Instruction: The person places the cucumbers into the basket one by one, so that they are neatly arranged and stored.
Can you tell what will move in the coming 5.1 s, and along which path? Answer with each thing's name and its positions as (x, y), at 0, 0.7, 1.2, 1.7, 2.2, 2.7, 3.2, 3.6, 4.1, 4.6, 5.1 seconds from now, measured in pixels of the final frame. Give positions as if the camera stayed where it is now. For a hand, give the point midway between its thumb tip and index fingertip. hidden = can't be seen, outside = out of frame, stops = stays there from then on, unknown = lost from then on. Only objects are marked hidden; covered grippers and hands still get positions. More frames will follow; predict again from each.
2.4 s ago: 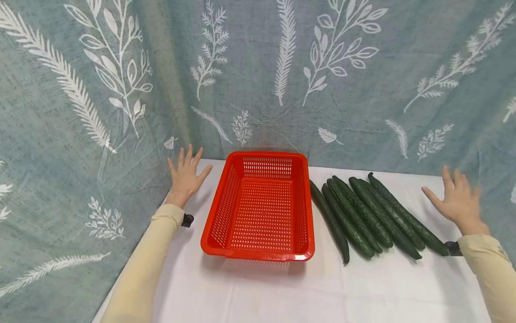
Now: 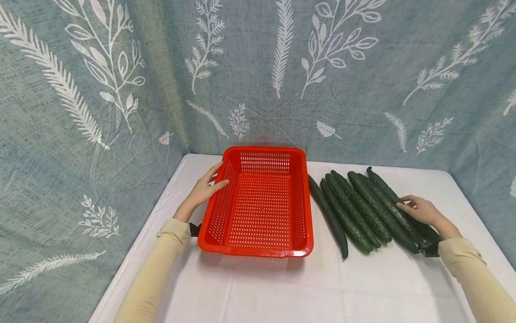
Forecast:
dark green cucumber: (402, 208) (402, 208) (402, 208) (407, 206) (407, 202) (404, 194) (398, 189) (386, 185) (367, 184) (351, 179) (333, 178)
right hand: (384, 201) (384, 201) (394, 209) (396, 209) (398, 206) (396, 200) (389, 193) (376, 188) (358, 186) (345, 182) (328, 183)

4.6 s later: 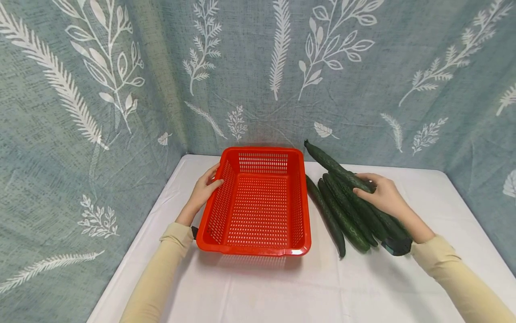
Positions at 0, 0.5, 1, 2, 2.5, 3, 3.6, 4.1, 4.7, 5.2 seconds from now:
dark green cucumber: (347, 179) (330, 178) (314, 180) (291, 183) (279, 184) (269, 186) (263, 194) (262, 200) (264, 206) (264, 209)
right hand: (342, 182) (325, 183) (311, 183) (283, 186) (273, 186) (262, 189) (256, 196) (254, 200) (254, 205) (254, 210)

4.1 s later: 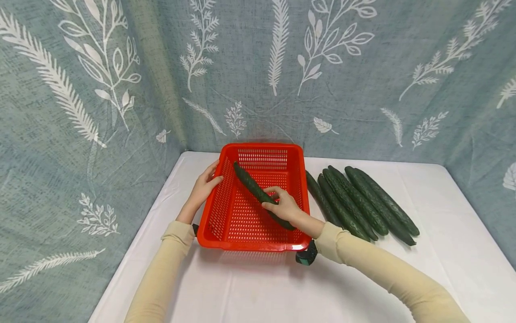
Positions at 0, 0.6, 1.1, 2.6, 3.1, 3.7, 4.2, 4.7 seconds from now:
dark green cucumber: (262, 196) (264, 203) (264, 206) stops
right hand: (253, 197) (253, 201) (254, 206) (251, 208) (258, 207) (279, 191) (304, 179) (325, 174)

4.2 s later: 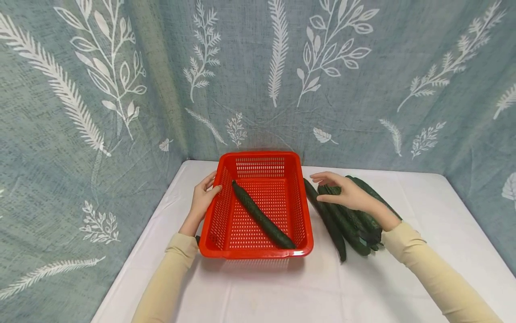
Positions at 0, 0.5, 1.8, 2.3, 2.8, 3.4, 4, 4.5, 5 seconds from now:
dark green cucumber: (383, 201) (383, 201) (383, 201) (383, 201) (383, 201) (385, 205) (388, 200) (385, 194) (376, 189)
right hand: (303, 187) (324, 182) (365, 194) (369, 198) (369, 202) (370, 203) (374, 196) (372, 191) (363, 185)

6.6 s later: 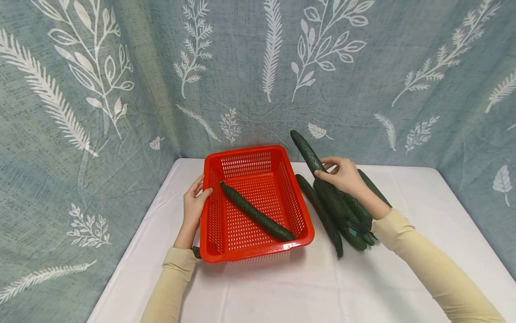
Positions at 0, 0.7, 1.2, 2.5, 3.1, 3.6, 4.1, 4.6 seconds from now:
dark green cucumber: (321, 173) (299, 172) (285, 171) (266, 179) (260, 186) (259, 193) (256, 200) (254, 207)
right hand: (306, 167) (284, 166) (271, 167) (253, 173) (247, 181) (245, 188) (242, 194) (240, 199)

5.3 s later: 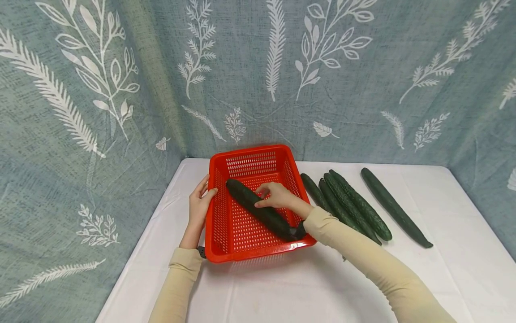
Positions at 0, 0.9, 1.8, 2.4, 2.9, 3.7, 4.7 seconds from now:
dark green cucumber: (259, 206) (269, 203) stops
right hand: (246, 198) (254, 190) (265, 180) (284, 174) (303, 174) (330, 179) (355, 188)

